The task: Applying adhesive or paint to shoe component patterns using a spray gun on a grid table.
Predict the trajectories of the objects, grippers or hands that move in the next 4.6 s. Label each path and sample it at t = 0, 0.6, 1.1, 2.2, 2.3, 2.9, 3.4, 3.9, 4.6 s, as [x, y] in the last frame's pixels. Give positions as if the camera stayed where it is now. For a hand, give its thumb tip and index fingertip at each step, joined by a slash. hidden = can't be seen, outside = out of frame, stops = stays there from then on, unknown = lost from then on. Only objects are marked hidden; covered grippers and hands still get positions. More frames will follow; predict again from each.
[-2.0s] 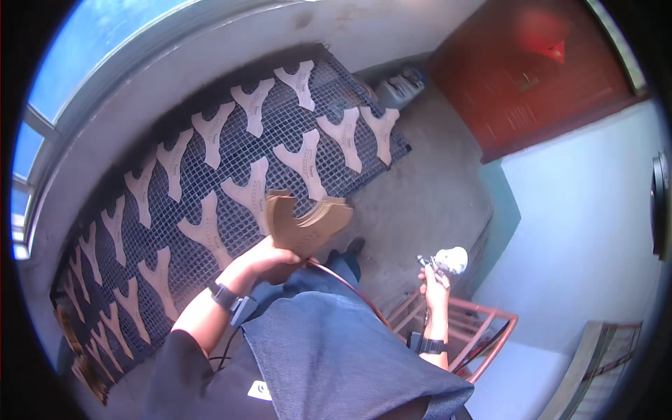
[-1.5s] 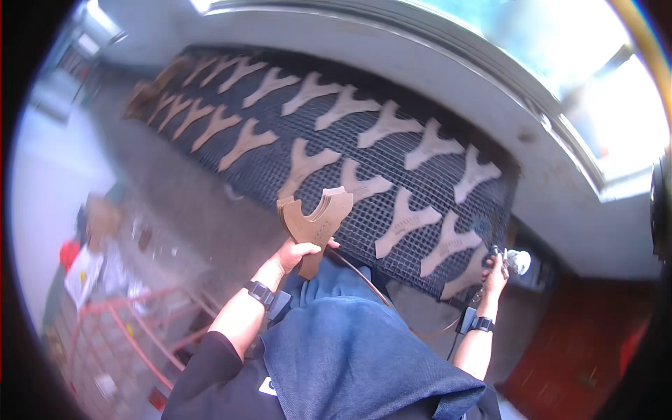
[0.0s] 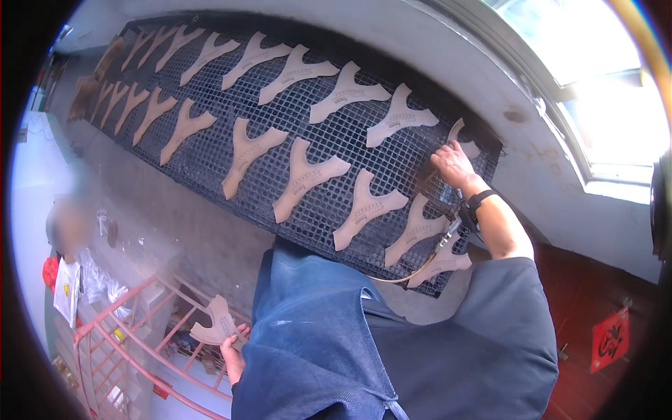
stack of tan Y-shaped shoe pieces: [218, 325] [224, 336] [220, 352] [123, 286] [122, 285] [115, 290] [96, 271] [71, 232] [77, 209]
tan Y-shaped shoe piece: [460, 145] [355, 93] [288, 72] [239, 55] [229, 55] [182, 47] [167, 43] [147, 50] [107, 61]
left hand: [233, 337]/[242, 326] [242, 348]/[247, 334] [238, 359]/[243, 346] [128, 291]/[135, 281] [129, 290]/[136, 280] [123, 294]/[131, 287] [101, 272]/[106, 267] [73, 233]/[79, 229] [78, 211]/[85, 206]
right hand: [446, 171]/[439, 165] [345, 108]/[336, 103] [287, 83]/[275, 77] [232, 68]/[229, 65] [223, 66]/[218, 63] [179, 55]/[174, 52] [162, 52]/[159, 48] [143, 58]/[139, 55] [100, 72]/[99, 66]

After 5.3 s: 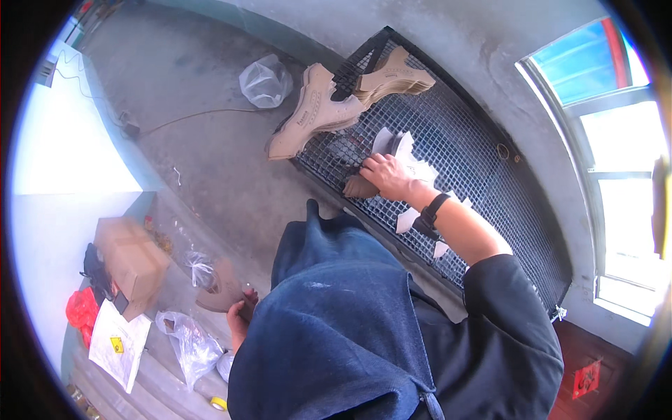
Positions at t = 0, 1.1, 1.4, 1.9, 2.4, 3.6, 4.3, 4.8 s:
stack of tan Y-shaped shoe pieces: [226, 291] [214, 269] [267, 185] [474, 173] [466, 157] [360, 194] [429, 188] [432, 186]
tan Y-shaped shoe piece: [386, 170] [369, 161] stops
left hand: [240, 304]/[248, 293] [230, 283]/[238, 272] [278, 213]/[295, 195] [389, 96]/[381, 63] [425, 91]/[418, 54] [379, 248]/[376, 208] [416, 248]/[422, 210] [415, 216]/[418, 186]
right hand: [378, 182]/[369, 172] [346, 196]/[344, 175] [345, 217]/[341, 201] [466, 181]/[459, 174] [454, 167]/[448, 161] [378, 260]/[381, 200] [437, 228]/[429, 199] [456, 219]/[441, 192]

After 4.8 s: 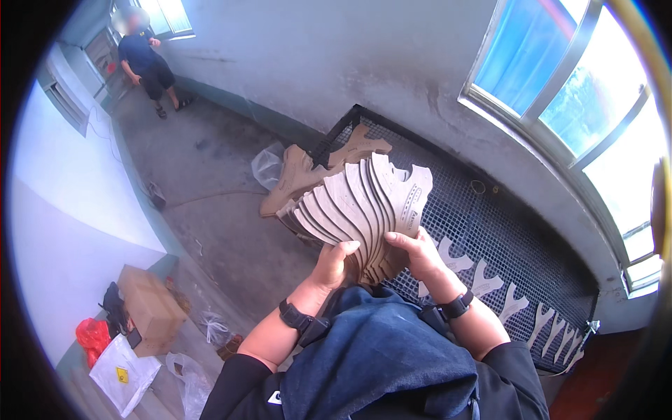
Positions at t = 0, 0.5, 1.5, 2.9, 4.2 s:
stack of tan Y-shaped shoe pieces: [368, 215] [371, 203] [311, 235] [278, 343] outside
fanned bunch of tan shoe pieces: hidden hidden [440, 185] [519, 236] [562, 263]
left hand: [357, 241]/[361, 219] [376, 221]/[371, 206] [329, 248]/[337, 251] [291, 350]/[294, 352] outside
right hand: [388, 236]/[381, 220] [402, 230]/[393, 217] [438, 194]/[438, 188] [512, 238]/[514, 239] [555, 265]/[552, 268]

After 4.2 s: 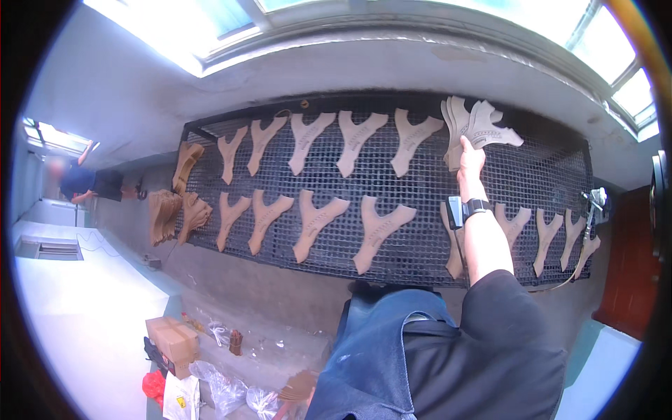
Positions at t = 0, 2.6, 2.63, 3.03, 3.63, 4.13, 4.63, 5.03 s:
stack of tan Y-shaped shoe pieces: [299, 388] [421, 381] [422, 381] [476, 346] [454, 405] [452, 404] [474, 367] [508, 386]
fanned bunch of tan shoe pieces: [475, 128] [582, 175] [584, 173] [505, 295] hidden hidden hidden hidden
tan Y-shaped shoe piece: hidden [500, 149] [500, 149] [500, 149] [510, 150] [518, 153] stops
left hand: [312, 379]/[320, 379] [436, 380]/[435, 377] [437, 380]/[434, 377] [494, 346]/[489, 331] [467, 398]/[462, 385] [465, 397]/[463, 390] [493, 366]/[489, 363] [512, 381]/[499, 376]
right hand: [459, 136]/[463, 141] [579, 172]/[574, 173] [580, 172]/[575, 174] [525, 297]/[518, 298] [500, 187]/[493, 162] [524, 179]/[527, 157] [539, 265]/[524, 225] [511, 388]/[501, 370]

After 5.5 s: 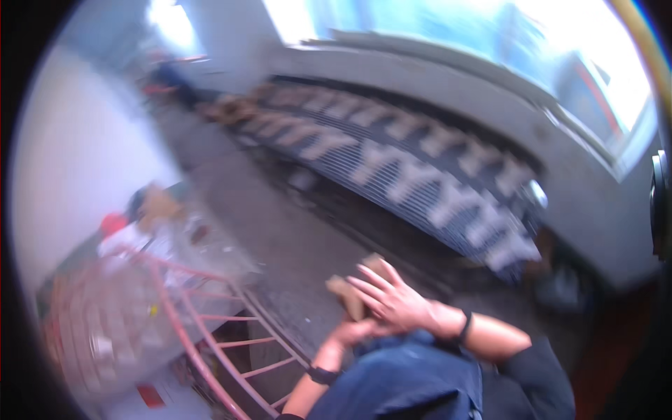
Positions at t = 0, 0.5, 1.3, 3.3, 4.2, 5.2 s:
spray gun with white cup: [533, 196] [533, 196] [532, 199] [519, 208] [516, 191] [543, 174]
stack of tan Y-shaped shoe pieces: [355, 294] [391, 289] [417, 250] [367, 179] [392, 189] [411, 174]
left hand: [379, 318]/[376, 294] [401, 298]/[404, 298] [428, 278]/[427, 272] [371, 191]/[383, 200] [395, 205]/[405, 207] [416, 183]/[419, 188]
right hand: [372, 330]/[357, 289] [525, 225]/[530, 225] [517, 191]/[514, 199] [500, 221]/[498, 226] [504, 206]/[504, 208] [529, 192]/[530, 195]

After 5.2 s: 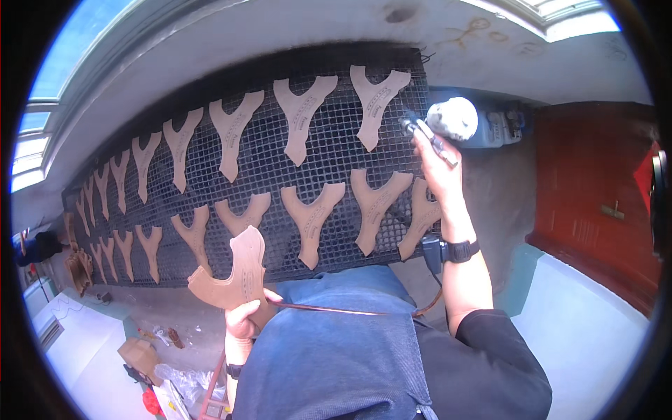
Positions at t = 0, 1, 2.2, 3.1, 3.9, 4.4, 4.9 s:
spray gun with white cup: [441, 126] [434, 56] [420, 124] [430, 62] [367, 185] [335, 143] [333, 74]
stack of tan Y-shaped shoe pieces: [237, 281] [241, 269] [236, 269] [234, 275] [181, 306] [179, 291] [168, 279]
left hand: [255, 306]/[258, 272] [262, 291]/[263, 264] [255, 293]/[263, 269] [255, 301]/[260, 274] [198, 324]/[206, 314] [191, 306]/[198, 298] [178, 300]/[189, 280]
right hand: [415, 139]/[417, 132] [410, 63]/[418, 76] [398, 143]/[405, 150] [406, 78]/[409, 80] [341, 203]/[344, 197] [317, 156]/[320, 165] [302, 93]/[315, 92]

